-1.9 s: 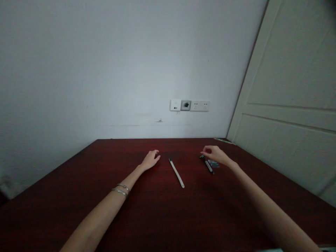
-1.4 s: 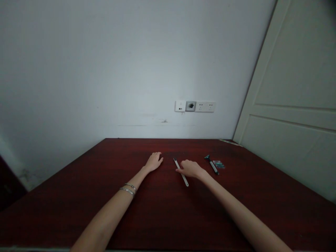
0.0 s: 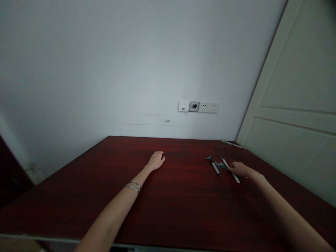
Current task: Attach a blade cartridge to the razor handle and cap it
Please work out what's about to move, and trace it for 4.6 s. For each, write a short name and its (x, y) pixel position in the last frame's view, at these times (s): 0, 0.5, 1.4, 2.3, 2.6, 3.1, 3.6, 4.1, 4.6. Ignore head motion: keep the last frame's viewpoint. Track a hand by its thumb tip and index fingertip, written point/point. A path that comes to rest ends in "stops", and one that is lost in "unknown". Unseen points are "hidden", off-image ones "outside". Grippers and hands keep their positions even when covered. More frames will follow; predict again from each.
left hand: (165, 157)/(164, 154) (165, 157)/(164, 154) (161, 160)/(161, 158) (161, 162)/(161, 158) (161, 161)/(161, 158) (161, 161)/(162, 158) (161, 161)/(162, 157) (168, 157)/(170, 155) (178, 154)/(179, 152)
right hand: (227, 168)/(232, 172) (227, 168)/(232, 172) (178, 164)/(178, 161) (180, 164)/(179, 160) (181, 164)/(179, 160) (181, 164)/(179, 160) (218, 153)/(218, 154) (229, 169)/(237, 174) (228, 165)/(232, 170)

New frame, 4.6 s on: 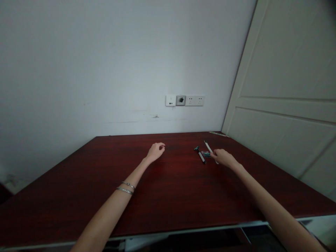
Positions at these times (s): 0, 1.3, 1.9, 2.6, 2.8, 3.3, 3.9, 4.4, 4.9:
white cleaning brush: (212, 153) (163, 154) (149, 156) (158, 159) (159, 159) (159, 159) (156, 160) stops
silver and black razor handle: (201, 155) (201, 155) (200, 155) (200, 154) (200, 154) (200, 155) (184, 143) (169, 144) (145, 154)
dark razor blade cartridge: (196, 148) (196, 148) (196, 148) (195, 148) (195, 149) (196, 149) (182, 135) (167, 136) (146, 146)
left hand: (164, 148)/(166, 146) (165, 149)/(164, 153) (150, 151)/(149, 155) (160, 155)/(158, 157) (162, 156)/(160, 156) (162, 157)/(161, 156) (173, 142)/(171, 148) (169, 143)/(168, 148) (147, 152)/(144, 155)
right hand: (210, 153)/(214, 158) (163, 157)/(166, 158) (185, 150)/(190, 153) (199, 155)/(202, 157) (199, 156)/(202, 158) (199, 158)/(202, 158) (183, 147)/(187, 150) (168, 150)/(173, 152) (207, 155)/(204, 148)

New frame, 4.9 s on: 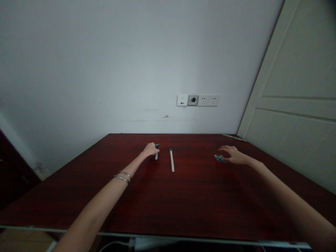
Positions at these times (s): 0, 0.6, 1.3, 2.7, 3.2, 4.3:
silver and black razor handle: (156, 153) (158, 156) (158, 161) (158, 156) stops
clear case with teal blade cartridge: (219, 158) (220, 158) (220, 158) (169, 156) (168, 157) (167, 158)
left hand: (158, 151)/(155, 154) (159, 154)/(156, 157) (168, 153)/(163, 153) (160, 155)/(156, 153) (160, 156)/(156, 157) (151, 149)/(145, 149)
right hand: (223, 159)/(218, 151) (224, 162)/(217, 152) (223, 162)/(216, 151) (169, 160)/(167, 151) (169, 161)/(168, 150) (185, 151)/(185, 149)

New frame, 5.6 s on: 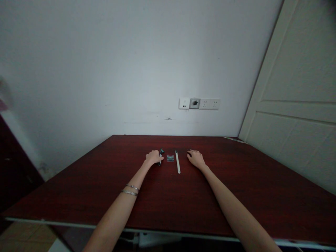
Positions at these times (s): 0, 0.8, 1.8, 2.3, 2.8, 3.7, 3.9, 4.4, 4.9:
silver and black razor handle: (161, 157) (171, 146) (176, 148) (177, 152) stops
dark razor blade cartridge: (162, 151) (174, 137) (175, 137) (173, 143) (172, 145) (174, 145) (174, 145) (174, 146) (171, 148)
left hand: (163, 159)/(158, 157) (172, 147)/(169, 151) (159, 136)/(164, 142) (165, 136)/(176, 140) (168, 138)/(179, 141) (169, 140)/(179, 141) (168, 140)/(179, 141) (169, 141)/(179, 142) (166, 141)/(176, 143)
right hand: (188, 154)/(187, 152) (178, 145)/(175, 146) (174, 144)/(175, 146) (175, 144)/(175, 151) stops

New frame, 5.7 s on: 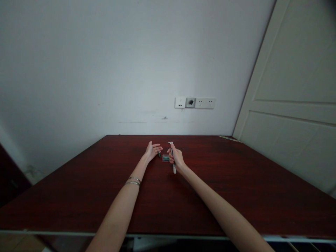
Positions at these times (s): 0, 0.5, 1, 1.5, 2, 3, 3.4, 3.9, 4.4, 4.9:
white cleaning brush: (174, 168) (174, 168) (174, 168) (174, 168) (174, 162) (173, 141) (172, 142) (175, 140) (177, 139) (175, 142)
silver and black razor handle: (172, 153) (172, 150) (170, 146) (167, 148) stops
left hand: (152, 142)/(160, 144) (154, 140)/(157, 141) (166, 151)/(168, 147) (171, 152)/(171, 150) (168, 150)/(168, 148) stops
right hand: (172, 144)/(169, 152) (172, 142)/(167, 145) (171, 144)/(171, 142) (172, 143)/(173, 141) (172, 160)/(177, 159) (186, 145)/(179, 141) (185, 146)/(178, 141) (185, 144)/(178, 140) (187, 145)/(180, 141) (186, 146)/(179, 142)

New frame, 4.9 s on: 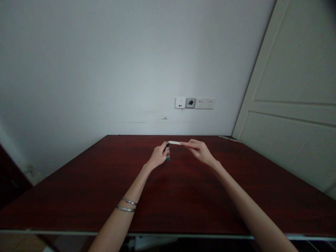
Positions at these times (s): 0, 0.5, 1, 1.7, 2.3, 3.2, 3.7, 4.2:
silver and black razor handle: (167, 149) (168, 149) (168, 148) (166, 152) (167, 155) (168, 154) (169, 154) (170, 157)
left hand: (168, 151)/(170, 149) (168, 152)/(170, 149) (170, 152)/(171, 149) (171, 155)/(169, 154) (173, 157)/(170, 157) (173, 157)/(170, 156) (173, 157)/(173, 154) (174, 158)/(174, 152)

